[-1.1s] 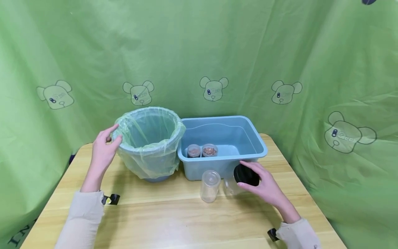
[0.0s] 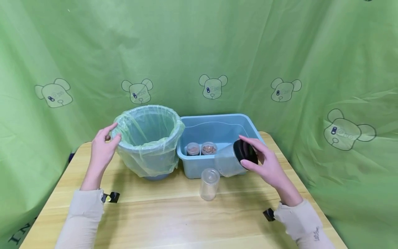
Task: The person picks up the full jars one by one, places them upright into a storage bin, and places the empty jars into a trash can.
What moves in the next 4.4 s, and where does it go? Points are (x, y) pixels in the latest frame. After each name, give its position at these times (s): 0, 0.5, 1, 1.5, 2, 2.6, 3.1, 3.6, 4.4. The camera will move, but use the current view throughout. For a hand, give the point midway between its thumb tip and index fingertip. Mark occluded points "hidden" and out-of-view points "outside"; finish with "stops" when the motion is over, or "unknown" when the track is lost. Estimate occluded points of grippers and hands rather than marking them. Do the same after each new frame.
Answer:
clear jar with black lid: (234, 158) (203, 127) (164, 114) (154, 126) (156, 131) (156, 134) (156, 136) (159, 140) (159, 140)
right hand: (250, 148) (221, 118) (179, 104) (164, 117) (162, 123) (160, 126) (161, 129) (167, 130) (171, 132)

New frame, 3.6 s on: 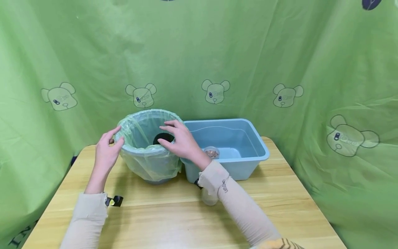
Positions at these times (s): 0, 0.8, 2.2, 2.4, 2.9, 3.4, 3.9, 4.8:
small clear empty plastic jar: (210, 194) (210, 194) (210, 194) (210, 194) (210, 194) (210, 194) (211, 188) (208, 156)
left hand: (133, 131) (133, 131) (133, 144) (133, 148) (127, 154) (131, 147) stops
right hand: (170, 133) (173, 135) (228, 154) (230, 154) (247, 154) (226, 180) (215, 179) (221, 146)

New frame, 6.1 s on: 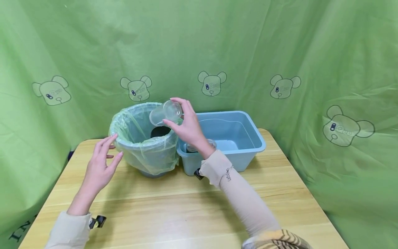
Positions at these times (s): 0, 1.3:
small clear empty plastic jar: (165, 113) (128, 125)
right hand: (178, 110) (165, 118)

